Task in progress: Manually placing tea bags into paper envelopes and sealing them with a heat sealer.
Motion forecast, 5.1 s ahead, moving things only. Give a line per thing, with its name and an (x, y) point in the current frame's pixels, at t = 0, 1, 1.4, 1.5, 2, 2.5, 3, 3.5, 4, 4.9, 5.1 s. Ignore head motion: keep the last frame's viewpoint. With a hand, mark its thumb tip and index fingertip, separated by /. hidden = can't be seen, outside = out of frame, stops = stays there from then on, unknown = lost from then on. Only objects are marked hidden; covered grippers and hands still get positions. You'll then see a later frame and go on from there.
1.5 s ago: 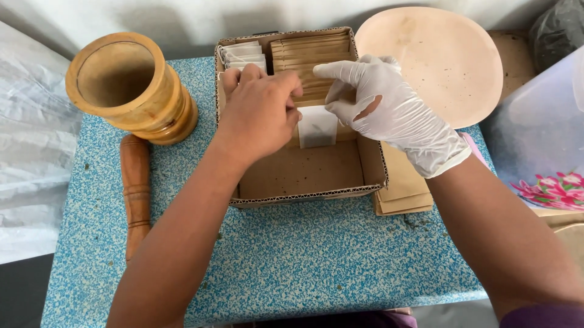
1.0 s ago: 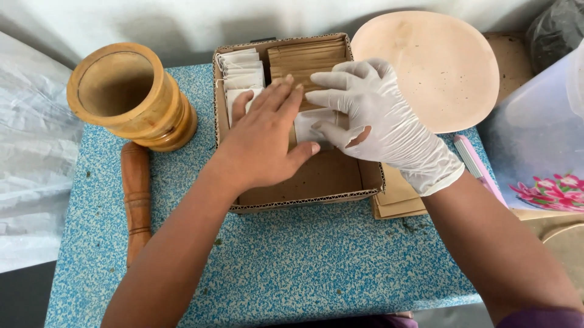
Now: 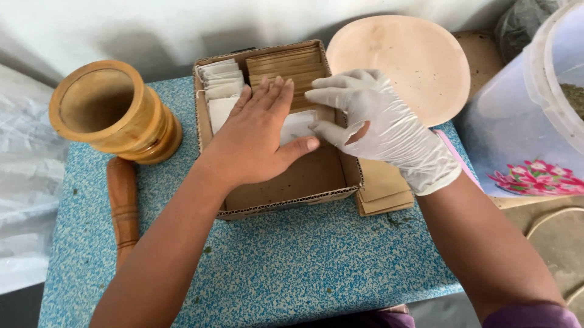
white tea bag: (299, 128) (297, 130) (297, 130) (297, 130) (297, 130) (300, 140) (289, 119) (280, 121) (281, 118) (279, 123) (279, 124)
pink heat sealer: (458, 159) (490, 181) (530, 167) (510, 145) (305, 92) (302, 97) (307, 91) (297, 100) (292, 101) (289, 106) (289, 107)
left hand: (316, 140)/(289, 82) (442, 182)/(458, 156) (443, 154)/(467, 126) (419, 141)/(443, 101) (271, 140)/(257, 117) (282, 128)/(278, 122) (266, 112)/(264, 106) (261, 100)/(230, 97) (272, 121)/(243, 102) stops
right hand: (316, 125)/(306, 98) (456, 191)/(469, 158) (486, 173)/(489, 132) (466, 156)/(474, 104) (313, 104)/(304, 64) (301, 104)/(301, 73) (309, 97)/(305, 68) (309, 101)/(300, 80) (304, 101)/(299, 79) (301, 106)/(295, 84) (299, 106)/(294, 85)

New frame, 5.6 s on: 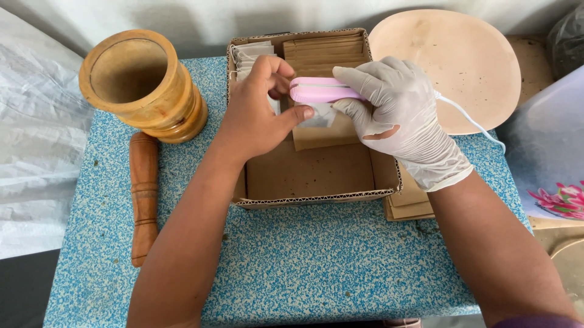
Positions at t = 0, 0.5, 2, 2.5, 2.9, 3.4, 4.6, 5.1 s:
white tea bag: (317, 112) (306, 115) (308, 126) (305, 122) (307, 123) (309, 125) (308, 126) (307, 118)
pink heat sealer: (341, 90) (336, 93) (330, 95) (327, 92) stops
left hand: (313, 114)/(289, 79) (307, 95)/(299, 92) (312, 112)/(291, 109) (308, 106)/(287, 102) (308, 106)/(292, 102) (307, 108)/(293, 99) (306, 107)/(293, 105) (307, 98)/(285, 101)
right hand: (340, 93)/(338, 71) (324, 110)/(323, 59) (314, 118)/(314, 54) (311, 128)/(313, 60) (311, 132)/(315, 57) (308, 136)/(319, 57) (309, 137)/(320, 50) (311, 135)/(324, 45)

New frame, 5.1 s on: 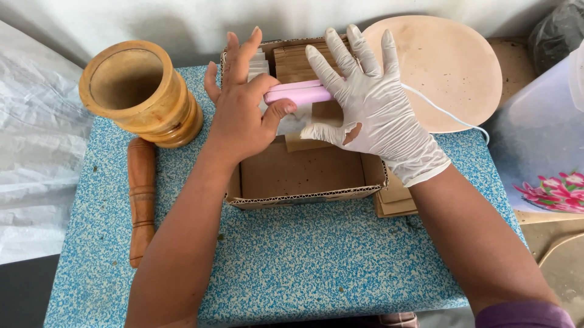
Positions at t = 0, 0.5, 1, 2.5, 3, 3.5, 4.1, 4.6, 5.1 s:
left hand: (296, 100)/(276, 104) (295, 100)/(278, 97) (289, 94)/(278, 92) (291, 99)/(279, 97) stops
right hand: (300, 135)/(310, 50) (297, 132)/(310, 51) (301, 118)/(307, 51) (304, 98)/(297, 63) (311, 93)/(301, 61) (310, 93)/(301, 61) (306, 96)/(299, 64) (306, 97)/(308, 77) (306, 97)/(313, 84)

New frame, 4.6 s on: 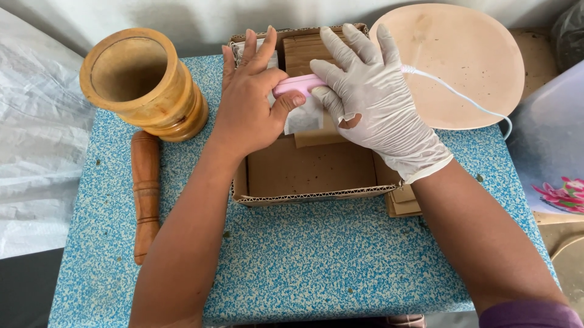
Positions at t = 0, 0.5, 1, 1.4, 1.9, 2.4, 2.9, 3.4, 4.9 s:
white tea bag: (304, 115) (305, 115) (305, 116) (305, 115) (305, 115) (305, 116) (305, 116) (308, 116) (316, 123)
pink heat sealer: (318, 82) (318, 83) (318, 83) (318, 83) (318, 83) (318, 83) (318, 83) (323, 85) (332, 85)
left hand: (306, 94)/(288, 93) (307, 94)/(289, 92) (307, 94)/(289, 93) (308, 96)/(288, 95) (308, 95)/(290, 94) (308, 96)/(290, 93) (308, 95)/(290, 93) (311, 98)/(297, 94) (312, 102)/(302, 68)
right hand: (317, 90)/(320, 69) (318, 90)/(325, 75) (320, 90)/(326, 77) (320, 90)/(326, 78) (320, 90)/(327, 79) (322, 90)/(328, 80) (328, 95)/(332, 82) (319, 97)/(338, 83) (324, 94)/(324, 51)

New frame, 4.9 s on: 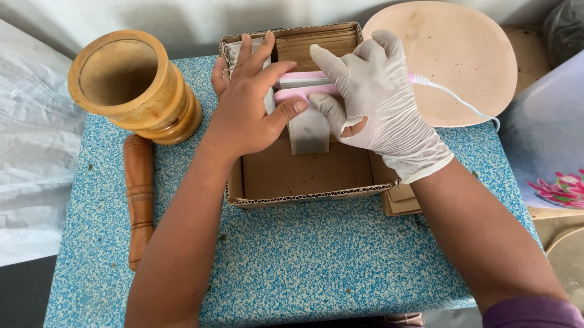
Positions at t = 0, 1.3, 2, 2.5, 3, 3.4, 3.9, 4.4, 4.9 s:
pink heat sealer: (325, 85) (536, 168) (534, 166) (512, 182) stops
brown paper envelope: (401, 191) (401, 191) (402, 181) (401, 172) (410, 167) (415, 163) (455, 124) (349, 47) (300, 86)
left hand: (306, 103)/(295, 68) (469, 160)/(477, 144) (416, 174)/(437, 150) (419, 153)/(434, 145) (442, 150)/(443, 146) (439, 132)/(443, 144) (476, 102)/(479, 95) (330, 82)/outside (264, 72)/(254, 30)
right hand: (318, 94)/(317, 51) (465, 186)/(490, 159) (446, 180)/(453, 148) (446, 174)/(446, 143) (466, 173)/(459, 136) (461, 169)/(454, 152) (494, 147)/(487, 123) (389, 39)/outside (330, 63)/outside

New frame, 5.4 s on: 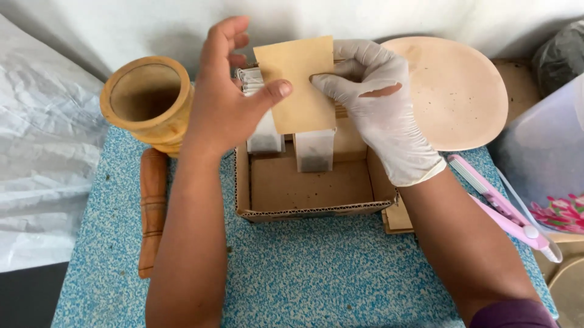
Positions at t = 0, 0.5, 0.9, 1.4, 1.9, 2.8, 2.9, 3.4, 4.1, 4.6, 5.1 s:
brown paper envelope: (298, 85) (294, 90) (292, 89) (290, 90) (273, 65) (288, 101) (290, 101) (299, 106) (297, 109) (292, 115) (294, 108)
left hand: (287, 87)/(246, 25) (296, 89)/(267, 34) (300, 81)/(282, 52) (300, 81)/(296, 65) (266, 61)/(252, 50) (302, 144)/(286, 63) (305, 144)/(285, 66) (312, 144)/(304, 85) (308, 142)/(292, 88) (309, 144)/(291, 86) (313, 135)/(304, 74)
right hand: (315, 79)/(317, 53) (313, 85)/(311, 51) (311, 83)/(311, 52) (307, 81)/(311, 53) (319, 70)/(329, 36) (315, 98)/(309, 56) (315, 99)/(310, 56) (316, 91)/(323, 51) (309, 95)/(313, 59) (305, 104)/(303, 49) (310, 104)/(294, 49)

